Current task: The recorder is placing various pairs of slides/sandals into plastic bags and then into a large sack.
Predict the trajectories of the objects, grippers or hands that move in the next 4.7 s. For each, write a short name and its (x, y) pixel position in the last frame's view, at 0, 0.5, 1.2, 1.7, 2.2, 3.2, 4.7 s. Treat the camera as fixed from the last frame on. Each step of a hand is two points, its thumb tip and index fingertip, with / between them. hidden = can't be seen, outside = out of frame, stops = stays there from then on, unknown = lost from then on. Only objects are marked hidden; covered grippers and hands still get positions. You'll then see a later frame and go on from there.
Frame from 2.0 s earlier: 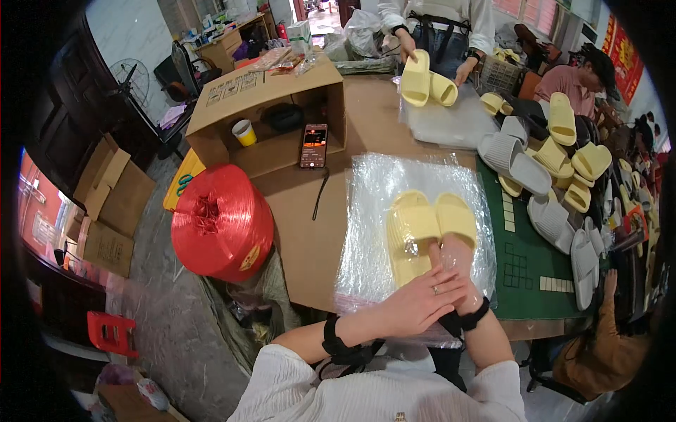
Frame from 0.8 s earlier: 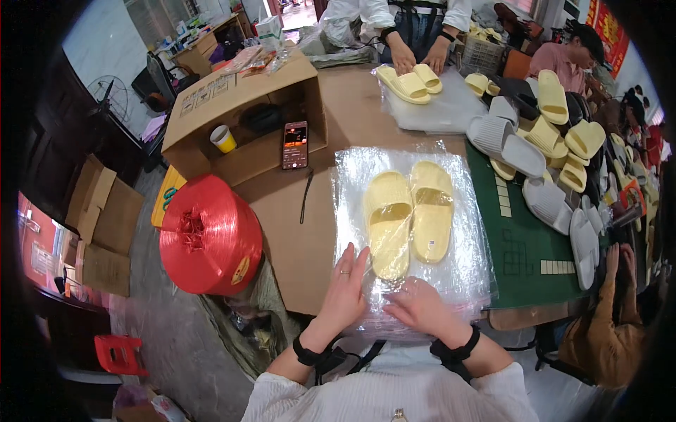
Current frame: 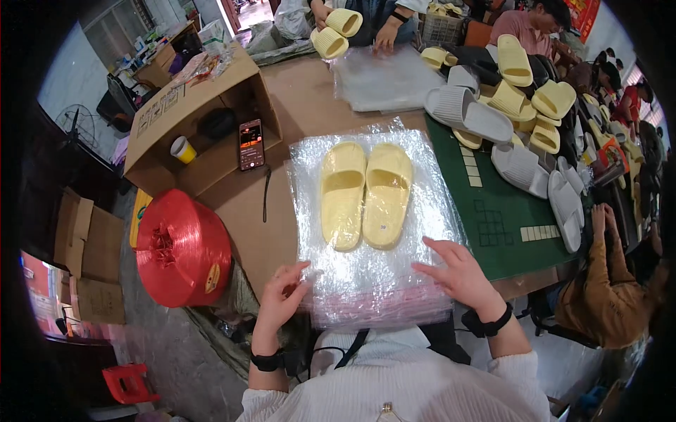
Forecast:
pair of yellow slides: (365, 195) (365, 195) (375, 202) (374, 203) (374, 204) (387, 197) (328, 243)
clear plastic bag: (373, 213) (377, 216) (379, 208) (377, 203) (376, 203) (386, 197) (332, 242)
left hand: (304, 286)/(304, 262) (305, 290)/(313, 278) (320, 261)/(316, 267) (356, 270)/(344, 233) (349, 247)/(311, 219) (364, 247)/(363, 218) (320, 305)/(318, 275)
right hand: (437, 276)/(424, 262) (451, 262)/(450, 260) (399, 265)/(393, 246) (401, 262)/(402, 236) (399, 261)/(405, 238) (408, 264)/(421, 234) (398, 281)/(401, 250)

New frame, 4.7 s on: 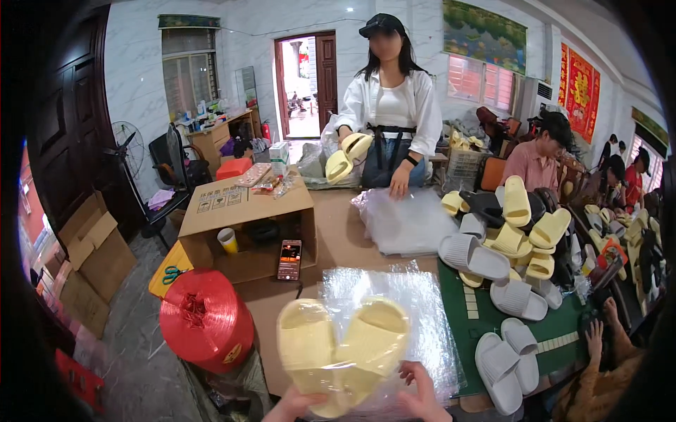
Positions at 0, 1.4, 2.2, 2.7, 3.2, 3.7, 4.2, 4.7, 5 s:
pair of yellow slides: (342, 353) (244, 418) hidden hidden hidden hidden hidden hidden hidden
clear plastic bag: (344, 353) (244, 418) hidden hidden hidden hidden hidden hidden hidden
pair of gray slides: (507, 364) (507, 364) (507, 364) (507, 364) (507, 364) (507, 364) (497, 370) (463, 348) (406, 342)
left hand: (323, 400)/(326, 377) outside (248, 399)/(242, 393) (329, 406)/(331, 384) (365, 389)/(365, 363) (364, 389)/(365, 363) (365, 388)/(367, 363) (368, 387)/(369, 361) (371, 387)/(372, 360)
right hand: (395, 389)/(402, 366) (397, 376)/(401, 369) (397, 378)/(400, 370) (404, 384)/(408, 371) (516, 373)/(531, 361) (525, 367)/(534, 365) (513, 360)/(531, 341) (478, 352)/(488, 339) (415, 333)/(429, 324)

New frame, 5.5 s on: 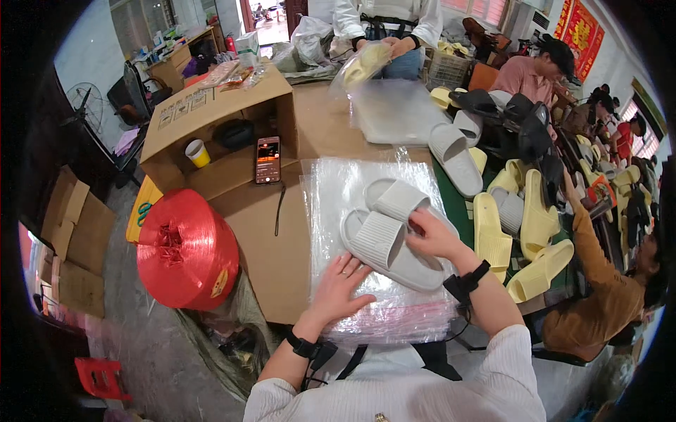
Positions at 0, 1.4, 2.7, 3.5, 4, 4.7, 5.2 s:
pair of gray slides: (399, 236) (472, 299) (432, 305) (411, 277) (398, 264) (380, 222) (375, 228)
clear plastic bag: (375, 243) (377, 244) (384, 243) (388, 243) (387, 242) (384, 239) (383, 237)
left hand: (374, 297)/(371, 264) (375, 287)/(386, 270) (407, 289)/(416, 271) (409, 295)/(424, 275) (407, 299)/(420, 277) (357, 304)/(360, 272) (301, 290)/(299, 269)
right hand: (410, 237)/(409, 223) (478, 302)/(478, 289) (421, 309)/(429, 304) (415, 286)/(419, 282) (402, 271)/(409, 269) (377, 264)/(389, 237) (445, 294)/(438, 277)

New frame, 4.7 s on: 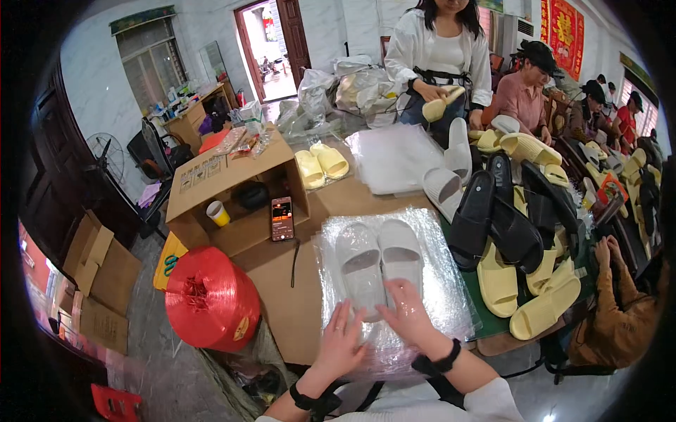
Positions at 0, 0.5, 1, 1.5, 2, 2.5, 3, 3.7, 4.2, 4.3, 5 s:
pair of gray slides: (379, 266) (375, 272) (375, 272) (389, 292) (390, 307) (392, 294) (415, 306) (286, 311) (241, 391) (241, 395) hidden
clear plastic bag: (389, 281) (387, 279) (387, 282) (390, 285) (388, 294) (391, 280) (413, 294) (292, 301) (240, 388) (241, 392) hidden
left hand: (366, 341)/(366, 312) (315, 331)/(313, 312) (310, 345)/(320, 333) (339, 335)/(338, 338) (342, 331)/(336, 327) (372, 330)/(346, 310) (380, 361)/(379, 331) (303, 386)/(293, 359) (229, 416)/(228, 402) (234, 413)/(231, 402) (261, 351)/(257, 350)
right hand: (382, 303)/(392, 278) (451, 326)/(442, 310) (442, 327)/(440, 323) (458, 304)/(457, 312) (443, 321)/(448, 312) (414, 328)/(423, 319) (430, 344)/(463, 307) (427, 392)/(429, 353) (439, 330)/(440, 309) (432, 328)/(432, 307) (428, 331)/(432, 312)

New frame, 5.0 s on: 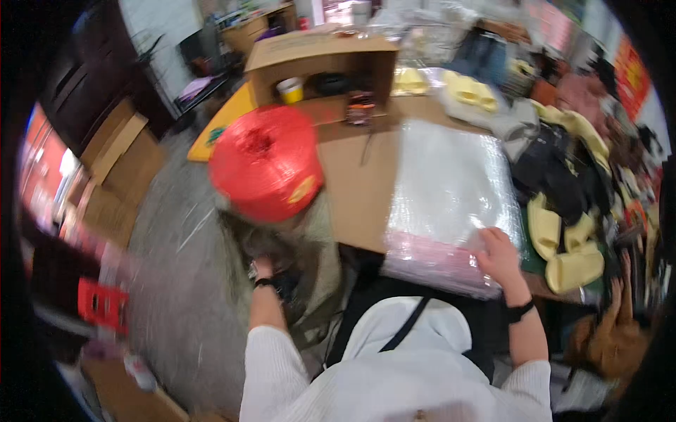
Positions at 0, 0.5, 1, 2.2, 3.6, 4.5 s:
pair of yellow slides: (560, 248) (560, 248) (548, 245) (524, 193) (466, 194) (534, 292)
left hand: (263, 264)/(259, 263) (275, 284)/(264, 281) (419, 245)/(424, 218) (423, 248)/(424, 224) (425, 260)/(425, 226) (441, 279)/(450, 245)
right hand: (471, 250)/(477, 231) (529, 246)/(536, 234) (559, 249)/(564, 232) (538, 192)/(525, 185) (475, 186)/(477, 188) (539, 288)/(537, 277)

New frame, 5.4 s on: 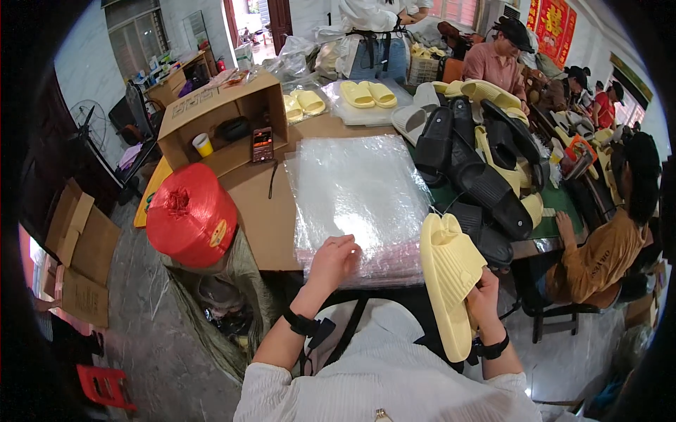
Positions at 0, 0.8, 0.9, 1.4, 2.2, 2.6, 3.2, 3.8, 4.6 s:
pair of yellow slides: (451, 280) (413, 289) (408, 292) (412, 270) (361, 199) stops
left hand: (360, 260)/(359, 246) (349, 242)/(355, 240) (349, 242)/(355, 239) (374, 261)/(387, 241) (353, 279)/(370, 259) (305, 251)/(307, 257) (300, 260)/(306, 263) (307, 259)/(308, 255) (314, 244)/(307, 243)
right hand: (458, 275)/(457, 266) (428, 300)/(426, 284) (423, 301)/(422, 287) (405, 269)/(415, 269) (362, 209)/(368, 197) (444, 277)/(438, 285) (436, 244)/(432, 248) (420, 244)/(424, 237) (375, 251)/(385, 222)

